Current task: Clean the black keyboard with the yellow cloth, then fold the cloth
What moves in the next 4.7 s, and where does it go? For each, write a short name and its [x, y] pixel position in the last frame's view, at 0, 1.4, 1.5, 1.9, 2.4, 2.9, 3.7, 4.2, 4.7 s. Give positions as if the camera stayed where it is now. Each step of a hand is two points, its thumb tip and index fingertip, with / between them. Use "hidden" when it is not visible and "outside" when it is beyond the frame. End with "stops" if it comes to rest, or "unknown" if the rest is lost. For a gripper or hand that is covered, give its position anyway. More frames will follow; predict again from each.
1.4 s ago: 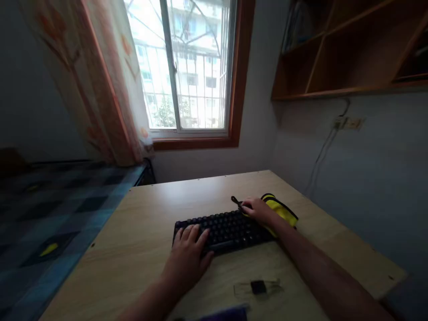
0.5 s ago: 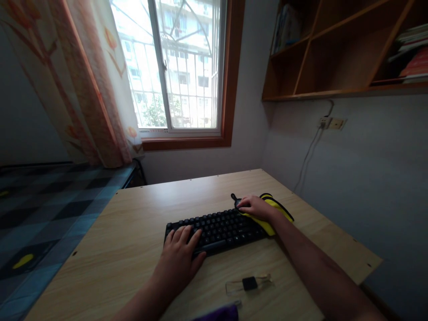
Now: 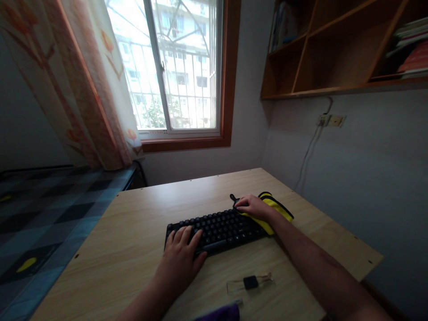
yellow cloth with black trim: [273, 211] [271, 217] [270, 217] [272, 217] [271, 220] [271, 221] [273, 221] [274, 221] [277, 221]
right hand: [237, 209]/[234, 208] [243, 206]/[243, 207] [243, 207]/[241, 207] [244, 210]/[241, 210] [249, 207]/[247, 206] [249, 206]/[248, 206] [252, 207]/[250, 206] [253, 207]/[250, 205] [257, 206]/[255, 205]

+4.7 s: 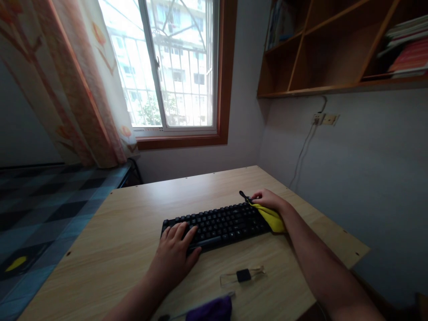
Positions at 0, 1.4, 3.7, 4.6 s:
yellow cloth with black trim: [271, 217] [285, 216] [203, 200] [185, 192]
left hand: [197, 246]/[197, 228] [197, 245]/[197, 227] [200, 173]/[200, 190] [188, 157]/[174, 175]
right hand: [252, 203]/[250, 202] [267, 196]/[270, 196] [231, 187]/[228, 181] [207, 191]/[195, 197]

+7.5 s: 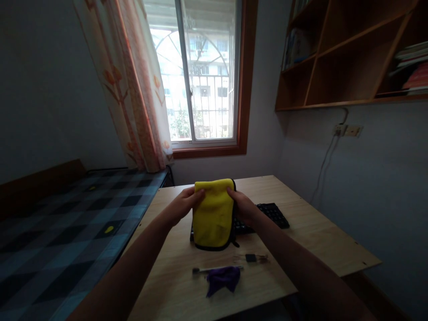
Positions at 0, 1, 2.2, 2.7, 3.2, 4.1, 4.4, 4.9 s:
yellow cloth with black trim: [213, 213] [218, 204] [182, 212] [182, 214] [181, 215] [182, 215] [186, 211] [186, 213]
left hand: [209, 193]/[212, 193] [204, 187]/[207, 187] [188, 215]/[188, 211] [190, 221]/[193, 214] [189, 219]/[193, 214] [194, 222]/[195, 224] [193, 213]/[192, 216] [194, 221]/[195, 224]
right hand: [226, 188]/[220, 192] [230, 190]/[229, 182] unknown

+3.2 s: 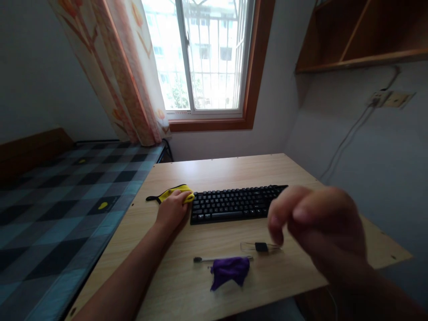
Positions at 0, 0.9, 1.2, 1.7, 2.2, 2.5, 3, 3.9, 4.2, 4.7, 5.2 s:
yellow cloth with black trim: [177, 194] [178, 195] [182, 191] [183, 193] [189, 191] [190, 191] [190, 191] [190, 191] [189, 192] [196, 183] [223, 178]
left hand: [187, 200]/[191, 193] [192, 203]/[193, 204] [191, 193]/[190, 196] [193, 202]/[194, 205] [199, 200]/[201, 199] [201, 201]/[201, 204] [201, 200]/[201, 203] [201, 200]/[201, 203] [200, 200]/[201, 202] [195, 175]/[195, 182] [195, 176]/[195, 171]

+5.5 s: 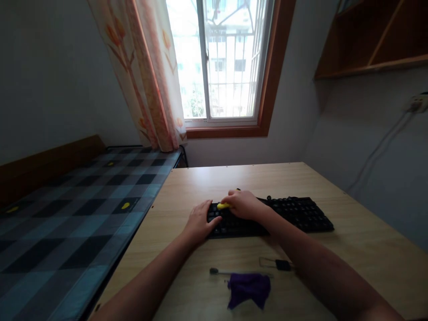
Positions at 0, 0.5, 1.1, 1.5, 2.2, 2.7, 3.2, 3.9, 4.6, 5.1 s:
yellow cloth with black trim: [231, 202] [236, 195] [234, 194] [235, 194] [238, 194] [240, 193] [243, 193] [244, 193] [250, 192] [250, 195]
right hand: [230, 206]/[223, 204] [224, 210]/[220, 211] [223, 207]/[222, 209] [223, 208]/[223, 210] [228, 209]/[229, 211] [230, 205]/[228, 208] [233, 208]/[232, 212] [235, 206]/[234, 210] [239, 206]/[238, 210] [245, 202]/[243, 205]

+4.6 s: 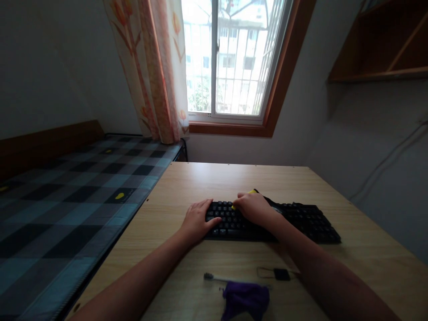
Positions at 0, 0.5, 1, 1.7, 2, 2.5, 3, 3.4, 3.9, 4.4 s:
yellow cloth with black trim: [252, 193] [252, 196] [256, 194] [254, 198] [266, 194] [265, 194] [264, 193] [261, 194] [269, 195] [271, 195]
left hand: [218, 218]/[214, 200] [218, 217]/[213, 200] [218, 217]/[213, 200] [221, 216]/[220, 202] [245, 226]/[242, 210] stops
right hand: [240, 207]/[238, 211] [246, 203]/[243, 206] [243, 207]/[241, 212] [251, 201]/[249, 203] [249, 207]/[245, 209] [249, 208]/[245, 211] [248, 207]/[245, 210] [261, 196]/[258, 197] [252, 207]/[252, 211] [255, 203]/[253, 205]

